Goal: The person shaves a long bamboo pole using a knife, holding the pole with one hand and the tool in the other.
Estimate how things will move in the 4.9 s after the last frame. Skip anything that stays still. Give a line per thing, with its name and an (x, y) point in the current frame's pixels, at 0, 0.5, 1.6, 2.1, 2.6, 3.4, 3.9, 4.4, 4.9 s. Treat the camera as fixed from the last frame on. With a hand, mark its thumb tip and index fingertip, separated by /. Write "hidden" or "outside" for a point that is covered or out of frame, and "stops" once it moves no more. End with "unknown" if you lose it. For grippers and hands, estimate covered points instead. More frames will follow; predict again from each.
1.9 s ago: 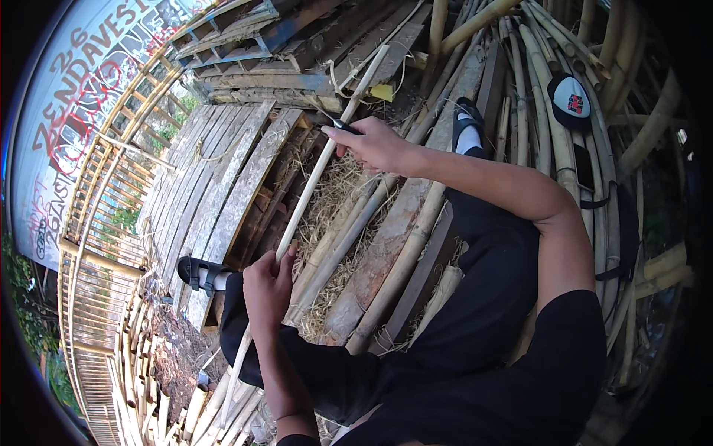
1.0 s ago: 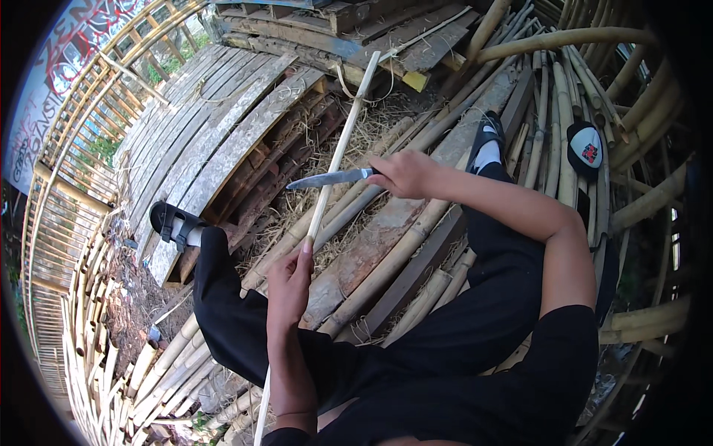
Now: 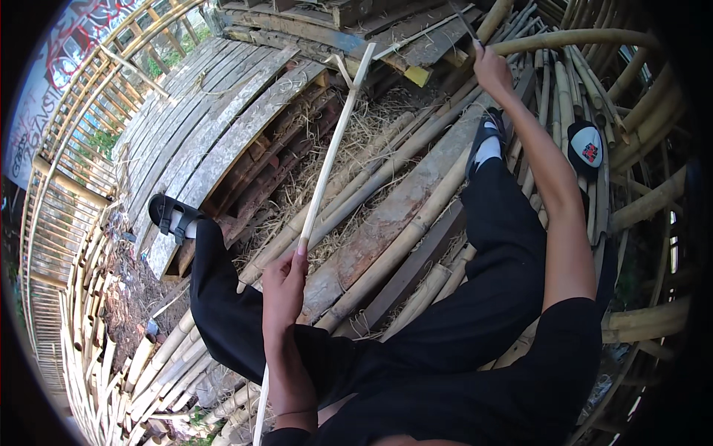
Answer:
long pale bamboo strip: (305, 232) (301, 231) (300, 236) (294, 238) (297, 242) (299, 249) (323, 251) (316, 281) (321, 277)
black-handled knife: (472, 36) (346, 168) (324, 211) (417, 82) (320, 217) (416, 124) (333, 174) (344, 184) (346, 189)
left hand: (301, 245)/(305, 271) (297, 242)/(302, 266) (305, 246)/(305, 266) (309, 252)/(308, 267) (315, 254)/(310, 263) (312, 247)/(301, 258) (328, 260)/(317, 271) outside outside
right hand: (468, 49)/(474, 61) (374, 165)/(388, 159) (349, 217)/(361, 207) (429, 94)/(435, 106) (350, 217)/(363, 205) (424, 142)/(440, 149) (359, 186)/(361, 168) (367, 199)/(383, 188) (368, 204)/(377, 194)

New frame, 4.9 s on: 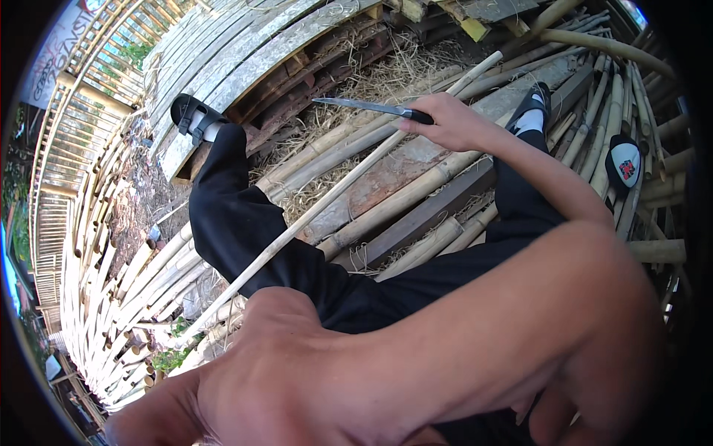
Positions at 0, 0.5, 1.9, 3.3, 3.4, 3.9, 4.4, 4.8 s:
long pale bamboo strip: (334, 192) (337, 185) (346, 166) (351, 143) (354, 138) (345, 130) (345, 127) (344, 122)
black-handled knife: (381, 108) (381, 95) (405, 67) (367, 127) (369, 123) (372, 96) (365, 107) (361, 111)
left hand: outside outside (250, 209)/(247, 204) (365, 144)/(366, 148) (368, 140)/(366, 142) (349, 147)/(346, 157) (353, 140)/(354, 151) (347, 137)/(351, 151)
right hand: (400, 126)/(412, 122) (399, 120)/(420, 118) (409, 91)/(420, 96) (392, 135)/(405, 138) (394, 133)/(407, 135) (409, 96)/(416, 99) (392, 124)/(406, 130) (397, 120)/(404, 121)

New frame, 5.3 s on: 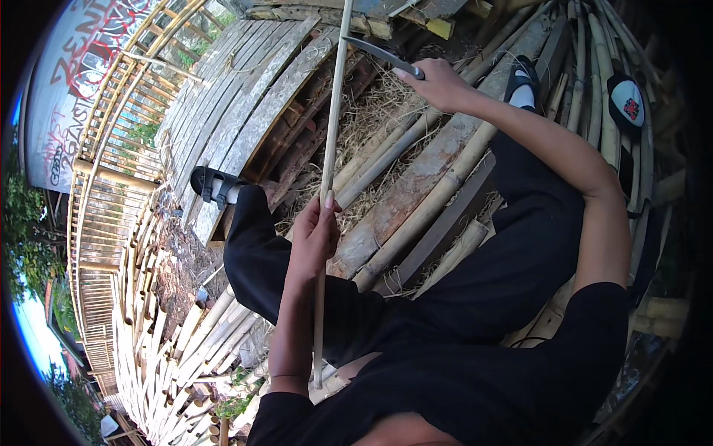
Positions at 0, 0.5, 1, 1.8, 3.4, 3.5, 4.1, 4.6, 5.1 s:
long pale bamboo strip: (328, 178) (301, 182) (346, 48) (363, 139) (382, 148) (379, 151) (366, 176) (381, 180) (382, 184)
black-handled knife: (392, 59) (360, 147) (365, 42) (378, 99) (409, 84) (404, 85) (394, 142) (397, 173) (407, 91)
left hand: (330, 203)/(337, 213) (254, 232)/(246, 236) (309, 180)/(281, 153) (364, 199)/(368, 201) (363, 249)/(362, 249) (362, 244)/(361, 242) (371, 194)/(376, 200) (384, 195)/(389, 202) (382, 200)/(387, 211)
right hand: (403, 76)/(422, 85) (375, 129)/(357, 118) (350, 69)/(360, 84) (390, 108)/(422, 115) (385, 82)/(399, 99) (380, 89)/(396, 104) (406, 149)/(419, 149) (416, 176)/(426, 170) (422, 107)/(430, 105)

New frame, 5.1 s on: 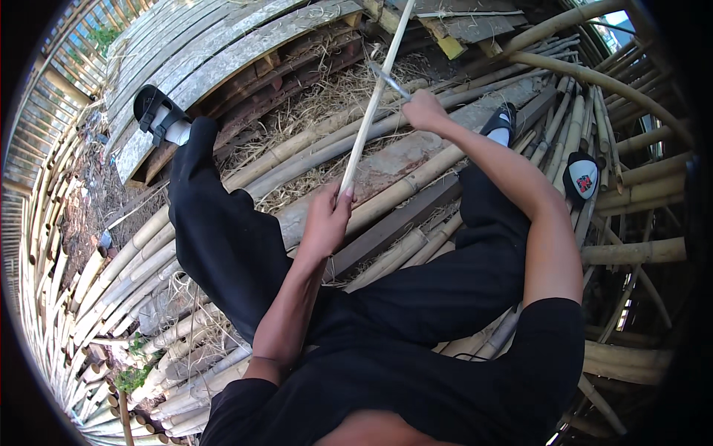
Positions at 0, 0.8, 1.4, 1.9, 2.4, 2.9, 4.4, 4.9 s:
long pale bamboo strip: (351, 169) (344, 167) (359, 165) (336, 171) (346, 166) (355, 166) (368, 163) (358, 161)
black-handled knife: (398, 88) (364, 150) (517, 48) (416, 91) (384, 106) (382, 132) (464, 68) (378, 137)
left hand: (347, 185)/(347, 198) (344, 181)/(345, 198) (354, 190)/(355, 207) (339, 191)/(346, 201) (350, 188)/(355, 196) (356, 186)/(358, 191) (368, 193)/(371, 201) (352, 186)/(357, 205)
right hand: (407, 108)/(413, 110) (383, 147)/(390, 144) (513, 62)/(518, 76) (410, 98)/(422, 114) (404, 111)/(415, 114) (382, 151)/(407, 161) (453, 80)/(464, 96) (393, 144)/(404, 146)

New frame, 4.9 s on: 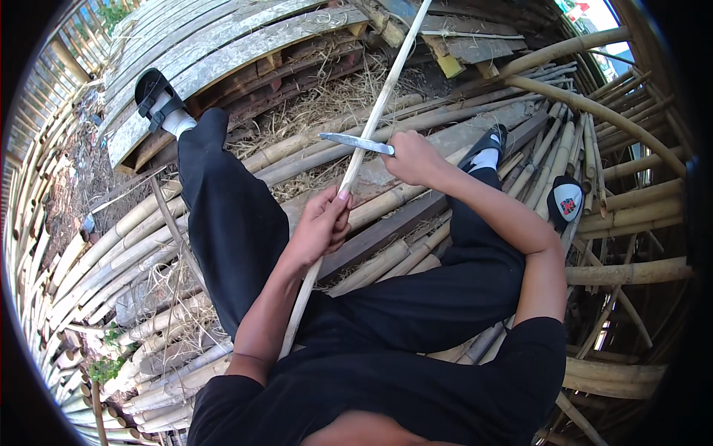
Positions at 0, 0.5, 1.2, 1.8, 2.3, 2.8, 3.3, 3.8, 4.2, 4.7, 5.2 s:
long pale bamboo strip: (354, 167) (362, 170) (355, 173) (373, 172) (373, 172) (369, 169) (363, 168) (368, 175) (364, 173) (375, 178) (365, 179)
black-handled knife: (373, 146) (486, 94) (405, 104) (451, 110) (429, 107) (415, 115) (379, 163) (400, 122) (385, 155) (443, 101) (381, 170)
left hand: (346, 191)/(349, 210) (354, 195)/(355, 212) (350, 198)/(345, 217) (366, 206)/(370, 215) (366, 214)/(370, 211) (359, 213)/(365, 215) (356, 199)/(365, 202) (358, 213)/(355, 217) (358, 200)/(363, 213) (367, 209)/(368, 225) (362, 199)/(363, 215)
right hand: (388, 155)/(398, 158) (480, 105)/(481, 117) (422, 118)/(428, 119) (438, 105)/(428, 128) (413, 92)/(412, 107) (403, 125)/(411, 141) (386, 172)/(398, 173) (411, 142)/(417, 141) (398, 165)/(407, 168) (449, 118)/(455, 120) (395, 181)/(405, 184)

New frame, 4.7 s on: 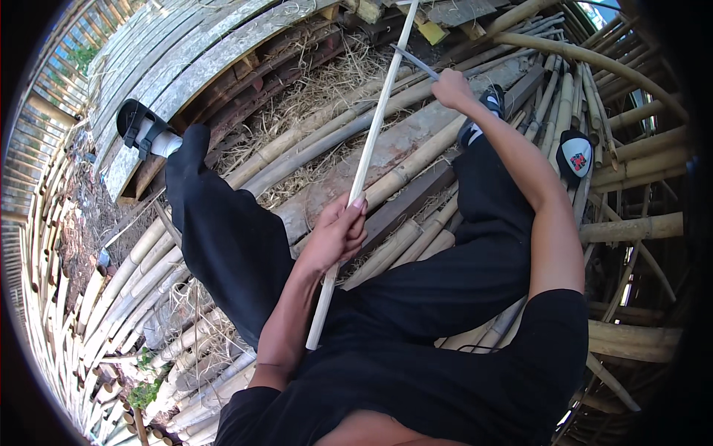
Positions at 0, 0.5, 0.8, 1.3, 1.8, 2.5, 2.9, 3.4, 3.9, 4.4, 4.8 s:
long pale bamboo strip: (364, 165) (355, 167) (354, 167) (356, 167) (356, 169) (353, 165) (387, 142) (369, 142) (380, 142) (364, 145) (362, 148)
black-handled knife: (427, 69) (374, 152) (377, 137) (406, 118) (416, 70) (374, 141) (490, 55) (402, 133) (401, 93) (376, 124) (383, 143)
left hand: (361, 199)/(365, 215) (355, 189)/(359, 205) (356, 190)/(358, 205) (357, 191)/(361, 207) (353, 201)/(355, 215) (353, 200)/(353, 215) (375, 208)/(372, 222) (371, 205)/(370, 213) (374, 222)/(378, 217) (356, 209)/(362, 218) (355, 205)/(360, 216)
right hand: (436, 86)/(443, 87) (390, 162)/(401, 163) (398, 139)/(404, 138) (410, 135)/(425, 141) (424, 90)/(431, 93) (386, 144)/(396, 145) (478, 68)/(480, 80) (376, 111)/(387, 132) (383, 99)/(381, 111) (366, 132)/(391, 145) (378, 162)/(405, 163)

